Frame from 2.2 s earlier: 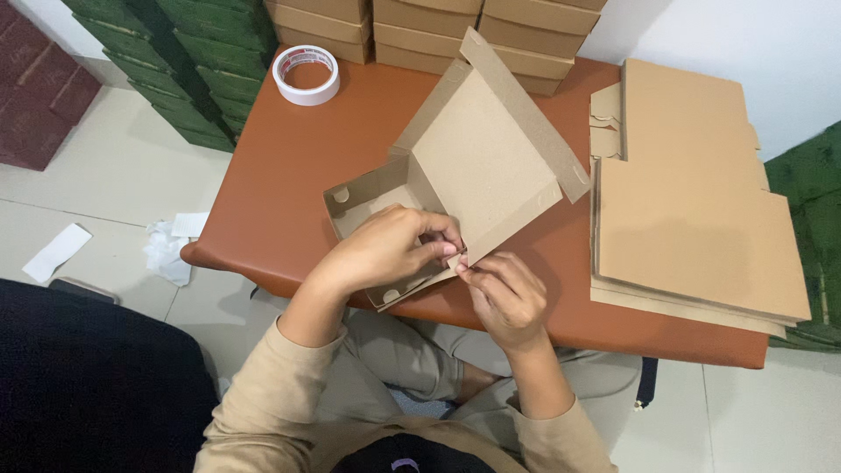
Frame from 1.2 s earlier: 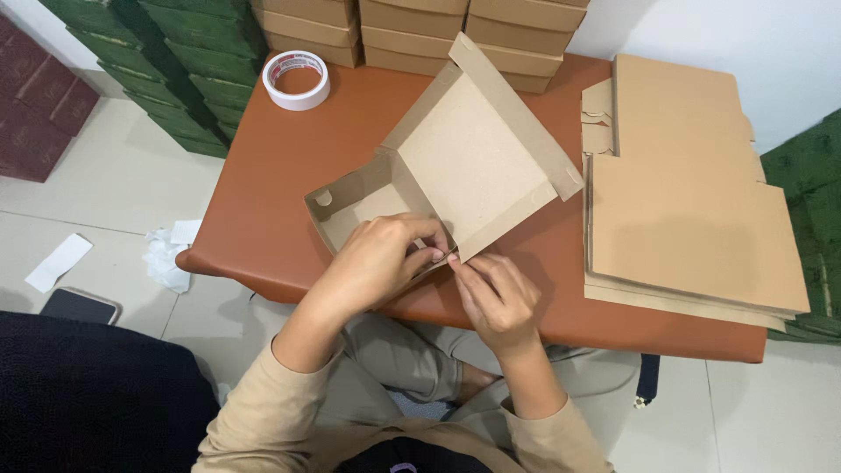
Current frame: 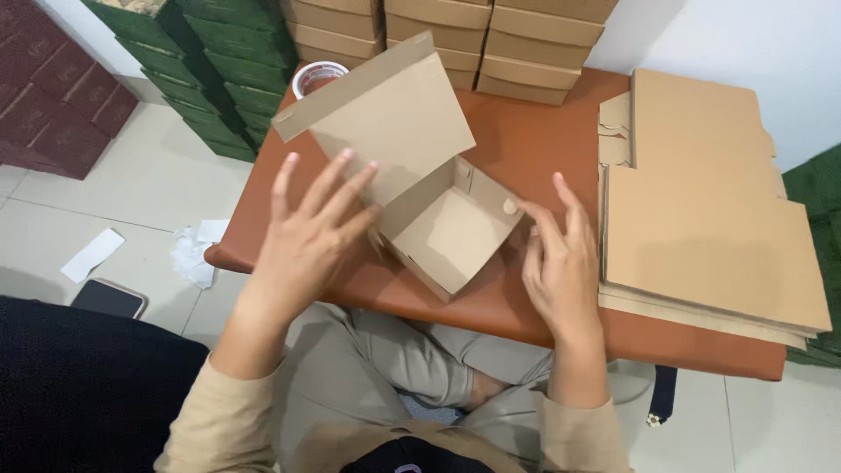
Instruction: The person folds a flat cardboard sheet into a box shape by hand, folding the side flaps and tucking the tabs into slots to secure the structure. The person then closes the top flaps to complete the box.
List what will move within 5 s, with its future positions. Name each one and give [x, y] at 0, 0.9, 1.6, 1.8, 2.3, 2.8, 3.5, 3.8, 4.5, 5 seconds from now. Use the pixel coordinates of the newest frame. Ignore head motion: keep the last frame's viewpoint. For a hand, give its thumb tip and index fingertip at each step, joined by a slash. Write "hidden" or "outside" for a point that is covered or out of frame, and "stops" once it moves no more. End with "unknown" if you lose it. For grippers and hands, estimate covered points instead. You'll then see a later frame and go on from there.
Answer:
brown cardboard box with hinged lid: [407, 177] [403, 174] [419, 178] [423, 180] [438, 188] [451, 200] [437, 186] [447, 188] [448, 186] [442, 193]
left hand: [342, 227]/[378, 209] [371, 226]/[361, 227] [412, 249]/[408, 250] [423, 233]/[420, 246] [467, 249]/[464, 255] [470, 254]/[474, 255] [427, 247]/[424, 243] [458, 246]/[457, 241] [456, 244]/[453, 247] [460, 249]/[453, 257]
right hand: [544, 233]/[515, 205] [446, 294]/[431, 300] [439, 278]/[434, 279] [450, 276]/[449, 281] [472, 269]/[473, 278] [471, 267]/[464, 267] [469, 265]/[469, 276] [460, 272]/[464, 276] [467, 272]/[467, 277] [462, 278]/[463, 284]

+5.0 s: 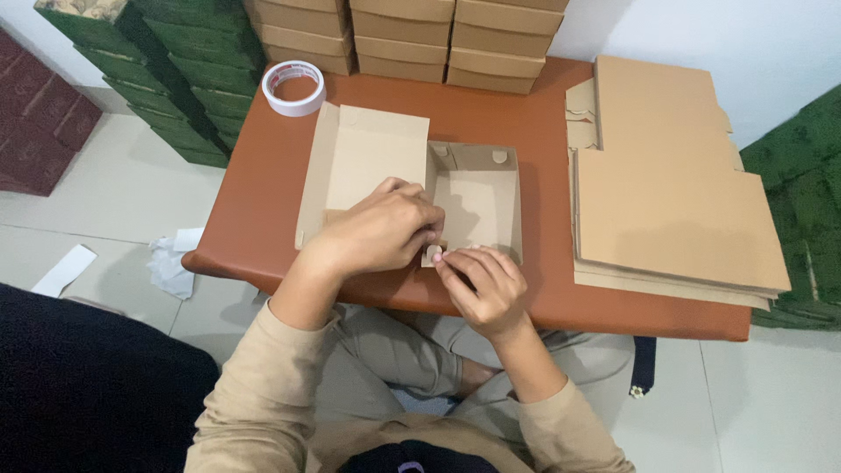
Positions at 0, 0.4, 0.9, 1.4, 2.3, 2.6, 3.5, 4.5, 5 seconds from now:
brown cardboard box with hinged lid: [414, 181] [415, 187] [417, 186] [407, 183] [420, 183] [417, 180] [441, 180] [451, 170] [453, 180]
left hand: [436, 235]/[430, 243] [432, 240]/[433, 241] [438, 247]/[435, 249] [421, 253]/[428, 232] [424, 253]/[427, 249] [428, 245]/[425, 253] [385, 243]/[384, 241] [405, 256]/[400, 258] [384, 266]/[386, 267]
right hand: [439, 263]/[440, 268] [442, 262]/[445, 270] [445, 257]/[446, 266] [433, 251]/[440, 263] [434, 248]/[427, 256] [444, 241]/[428, 234] [512, 220]/[499, 199] [417, 268]/[414, 274] [398, 278]/[401, 285]

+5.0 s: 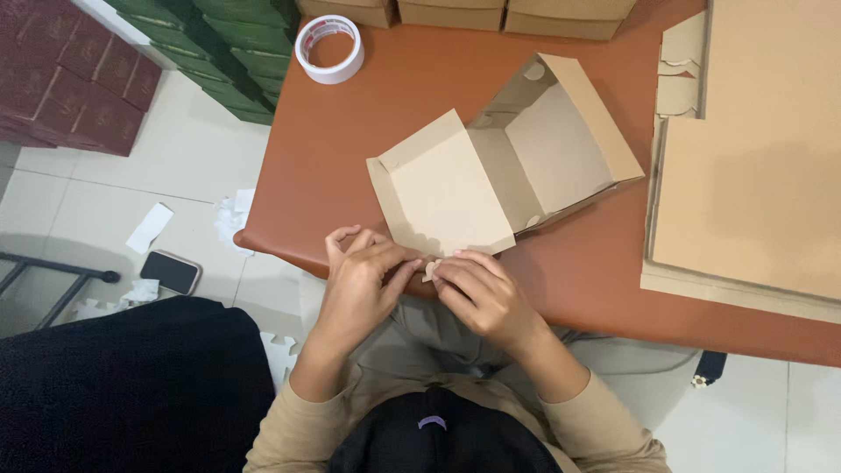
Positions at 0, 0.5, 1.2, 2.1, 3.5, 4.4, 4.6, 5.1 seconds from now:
brown cardboard box with hinged lid: [499, 168] [496, 165] [497, 164] [500, 167] [498, 165] [501, 182] [504, 186] [462, 177]
left hand: [419, 263]/[421, 263] [419, 261]/[421, 262] [420, 260]/[416, 265] [419, 258]/[421, 269] [427, 268]/[426, 268] [418, 289]/[421, 261] [426, 281]/[425, 262] [429, 290]/[418, 292]

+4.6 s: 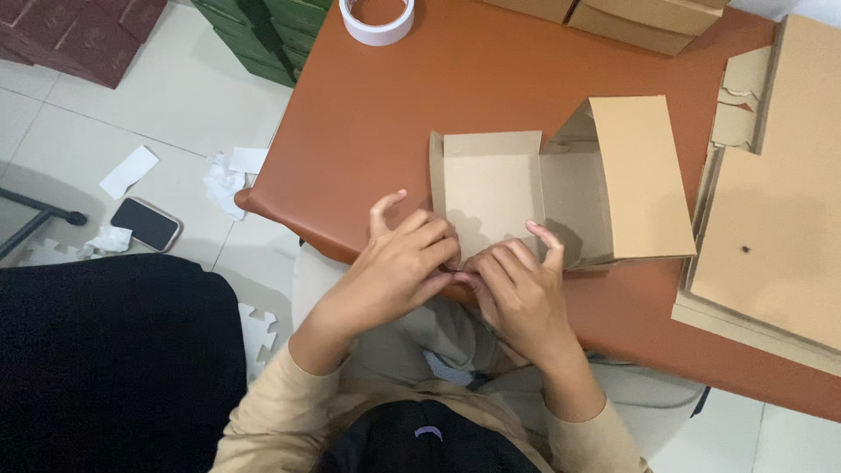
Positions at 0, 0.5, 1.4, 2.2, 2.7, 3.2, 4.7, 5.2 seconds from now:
brown cardboard box with hinged lid: [557, 191] [517, 173] [504, 201] [488, 187] [510, 165] [515, 140] [490, 132] [489, 131]
left hand: [451, 280]/[454, 259] [459, 291]/[446, 292] [436, 295]/[427, 301] [517, 324]/[519, 306] [505, 279]/[501, 274] [529, 255]/[523, 258] [489, 235]/[507, 246] [522, 254]/[529, 252]
right hand: [461, 270]/[467, 271] [477, 284]/[470, 295] [495, 307]/[484, 313] [543, 301]/[524, 273] [534, 297]/[538, 278] [527, 279]/[529, 281] [544, 264]/[548, 276] [545, 253]/[542, 250]

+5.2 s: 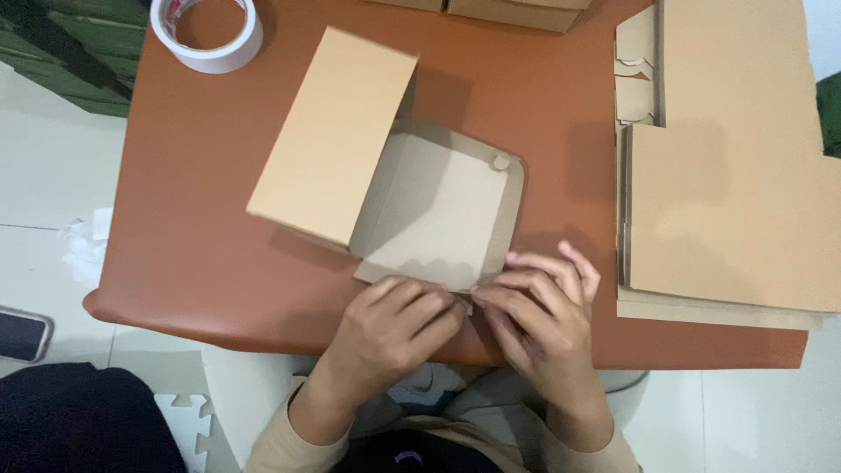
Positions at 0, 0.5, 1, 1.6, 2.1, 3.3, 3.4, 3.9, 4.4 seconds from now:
brown cardboard box with hinged lid: [384, 171] [363, 185] [363, 187] [363, 186] [369, 186] [382, 187] [384, 187] [383, 183] [409, 186]
left hand: [455, 311]/[462, 305] [460, 333]/[455, 329] [463, 328]/[455, 332] [455, 317]/[451, 317] [449, 318]/[452, 304] [429, 309]/[441, 323] [440, 315]/[437, 329] [434, 312]/[429, 328] [408, 431]/[403, 408]
right hand: [480, 298]/[476, 296] [480, 303]/[463, 304] [479, 306]/[463, 307] [477, 309]/[461, 304] [456, 325]/[464, 310] [458, 305]/[470, 302] [461, 305]/[468, 298] [457, 329]/[463, 321] [550, 251]/[541, 250]

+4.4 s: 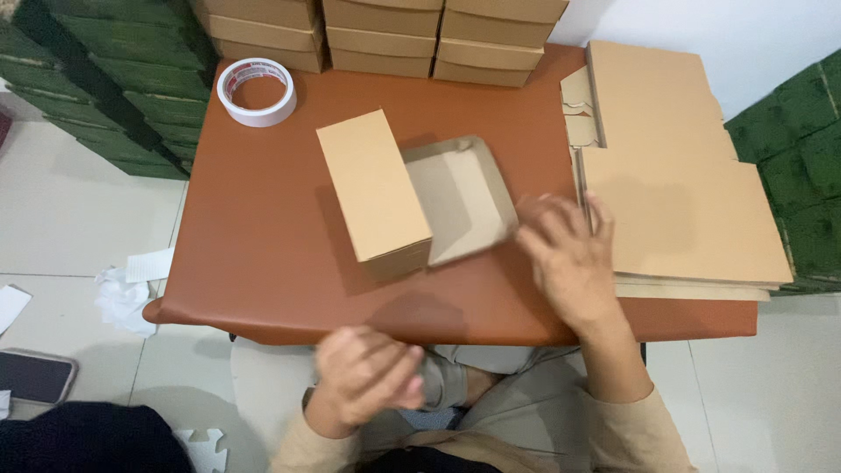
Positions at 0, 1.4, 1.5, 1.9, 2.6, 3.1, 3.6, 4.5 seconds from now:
brown cardboard box with hinged lid: [414, 197] [433, 182] [429, 180] [427, 187] [436, 226] stops
left hand: [428, 377]/[422, 357] [377, 183]/[357, 137] [363, 179]/[364, 161] [348, 186]/[353, 173] [352, 210]/[372, 181] [355, 302]/[385, 240] [379, 286]/[393, 260] [370, 285]/[378, 265]
right hand: [528, 239]/[521, 240] [486, 279]/[490, 246] [483, 266]/[490, 236] [509, 207]/[531, 162] [516, 210]/[487, 175] [549, 261]/[501, 210] [507, 278]/[495, 242] [498, 282]/[490, 250]

